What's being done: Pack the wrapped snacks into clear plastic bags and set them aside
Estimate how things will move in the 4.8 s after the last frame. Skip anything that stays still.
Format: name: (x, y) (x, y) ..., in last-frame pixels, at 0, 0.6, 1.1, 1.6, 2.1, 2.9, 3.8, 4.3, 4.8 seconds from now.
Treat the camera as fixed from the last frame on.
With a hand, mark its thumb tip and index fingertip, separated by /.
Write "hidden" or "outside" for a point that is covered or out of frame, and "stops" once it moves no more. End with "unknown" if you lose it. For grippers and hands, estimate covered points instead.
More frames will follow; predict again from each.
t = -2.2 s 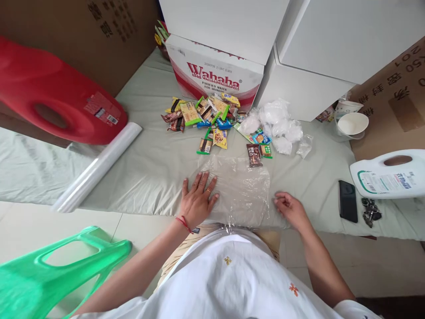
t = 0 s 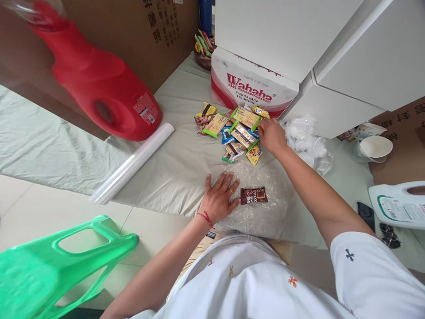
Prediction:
white-edged wafer packet: (234, 150) (234, 150) (234, 150) (234, 150) (234, 150) (234, 150) (249, 185) (256, 194) (255, 194)
brown nut-print snack packet: hidden hidden hidden hidden hidden (255, 110) (242, 122) stops
right hand: (261, 126)/(258, 124) (251, 133)/(248, 126) (245, 145)/(243, 136) (259, 123)/(258, 119) (227, 118)/(227, 113) (260, 110)/(260, 110) (252, 191)/(242, 175) (259, 188)/(255, 176) (228, 162)/(222, 163)

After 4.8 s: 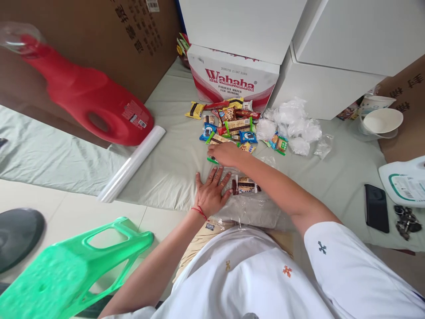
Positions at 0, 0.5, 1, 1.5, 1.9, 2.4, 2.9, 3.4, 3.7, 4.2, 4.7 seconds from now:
clear plastic bag: (252, 202) (252, 202) (252, 202) (252, 202) (252, 202) (252, 202) (249, 196) (241, 200) (243, 199) (245, 198) (250, 198)
small green snack packet: (214, 157) (210, 155) (214, 164) (244, 170) (243, 184) (244, 185) (244, 185) (237, 185) (236, 185) (243, 184) (247, 185)
left hand: (231, 189)/(230, 174) (231, 190)/(230, 174) (231, 190)/(229, 175) (231, 190)/(230, 172) (231, 190)/(230, 172) (229, 186)/(229, 171) (226, 187)/(224, 170) (220, 189)/(219, 175) (215, 190)/(220, 187) (229, 184)/(235, 181) (243, 197)/(247, 194)
right hand: (216, 155)/(211, 157) (219, 154)/(208, 149) (210, 168)/(214, 158) (240, 179)/(235, 163) (242, 193)/(238, 177) (239, 173)/(236, 159) (234, 168)/(235, 168) (241, 196)/(233, 196) (242, 196)/(233, 197) (239, 198)/(231, 195) (269, 201)/(257, 189)

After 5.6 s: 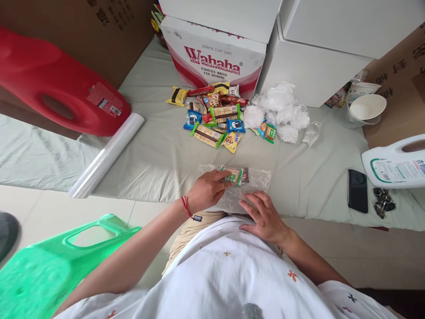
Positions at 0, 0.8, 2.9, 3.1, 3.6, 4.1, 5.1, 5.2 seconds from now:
clear plastic bag: (239, 186) (231, 180) (234, 176) (238, 177) (244, 177) (245, 175) (232, 178) (231, 178)
small green snack packet: (232, 175) (232, 177) (234, 177) (238, 179) (239, 178) (241, 176) (230, 181) (229, 182)
left hand: (223, 187)/(233, 186) (216, 185)/(235, 180) (231, 165)/(233, 169) (230, 171)/(237, 171) (233, 173)/(242, 170) (236, 171)/(233, 154) (228, 167)/(231, 173) (228, 165)/(230, 170)
right hand: (239, 228)/(237, 203) (238, 165)/(236, 168) (235, 168)/(234, 169) (236, 165)/(235, 168) (252, 166)/(252, 164) (253, 173)/(257, 172) (236, 185)/(231, 171) (235, 187)/(229, 173)

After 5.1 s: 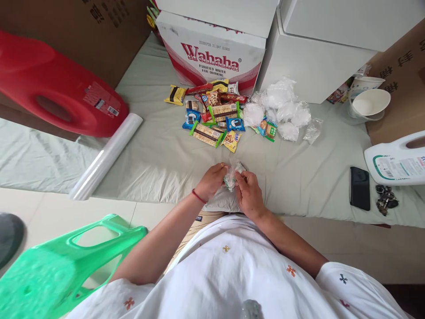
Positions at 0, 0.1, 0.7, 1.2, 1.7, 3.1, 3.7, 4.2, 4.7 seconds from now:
clear plastic bag: (232, 177) (231, 178) (234, 172) (241, 175) (251, 178) (316, 156) (313, 154) (261, 176) (349, 134)
dark brown snack packet: hidden hidden hidden hidden hidden (317, 156) (316, 154) (265, 177) (351, 133)
small green snack packet: (230, 181) (229, 181) (234, 174) (242, 172) hidden hidden hidden hidden hidden
left hand: (228, 167)/(231, 172) (227, 164)/(230, 169) (224, 172)/(227, 164) (240, 183)/(242, 167) (246, 178)/(245, 175) (215, 189)/(222, 185) (229, 188)/(233, 185) (260, 173)/(265, 171) (209, 183)/(212, 181)
right hand: (236, 185)/(231, 171) (236, 187)/(229, 173) (234, 188)/(228, 174) (244, 177)/(240, 169) (255, 180)/(253, 172) (315, 154)/(320, 155) (312, 155)/(315, 151) (268, 178)/(263, 172) (350, 129)/(358, 129)

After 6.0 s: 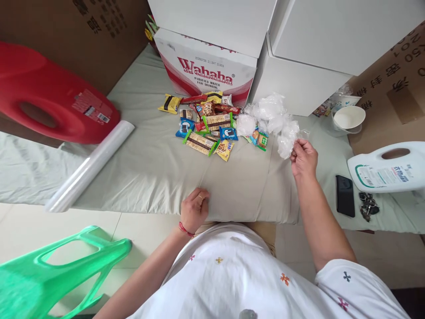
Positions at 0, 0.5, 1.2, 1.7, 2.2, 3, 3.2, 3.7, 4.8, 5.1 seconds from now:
clear plastic bag: (287, 144) (262, 163) (290, 178) (264, 170) (265, 172) (263, 182) (265, 183) (259, 180) (262, 179) (266, 175)
left hand: (202, 198)/(210, 199) (260, 188)/(245, 161) (270, 151)/(263, 156) (255, 168)/(247, 172) (255, 171)/(247, 173) (252, 173)/(242, 176) (253, 175)/(243, 178) (241, 173)/(233, 174) (264, 176)/(259, 183) (267, 179)/(259, 186)
right hand: (292, 140)/(293, 142) (268, 165)/(271, 164) (291, 182)/(292, 183) (273, 180)/(274, 182) (282, 177)/(289, 162) (271, 181)/(275, 163) (290, 170)/(284, 158) (273, 176)/(272, 177) (272, 184)/(268, 183) (266, 189)/(260, 188)

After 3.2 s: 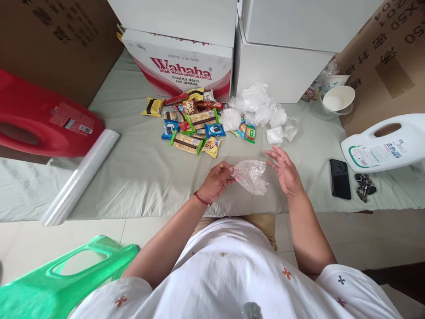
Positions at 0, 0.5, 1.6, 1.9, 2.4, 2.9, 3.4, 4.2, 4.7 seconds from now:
clear plastic bag: (251, 175) (246, 174) (247, 172) (251, 167) (252, 171) (249, 169) (248, 172) (226, 191) (228, 186)
left hand: (236, 169)/(230, 173) (227, 168)/(219, 170) (246, 169)/(245, 176) (249, 171)/(246, 179) (253, 177)/(250, 180) (249, 177)/(245, 183) (246, 181)/(244, 181) (187, 184)/(183, 180) (248, 207)/(247, 197)
right hand: (274, 159)/(269, 148) (259, 167)/(259, 169) (258, 175)/(254, 175) (252, 182)/(246, 181) (251, 182)/(251, 174) (251, 184)/(251, 177) (254, 179)/(254, 179) (260, 170)/(265, 173) (257, 163)/(262, 165)

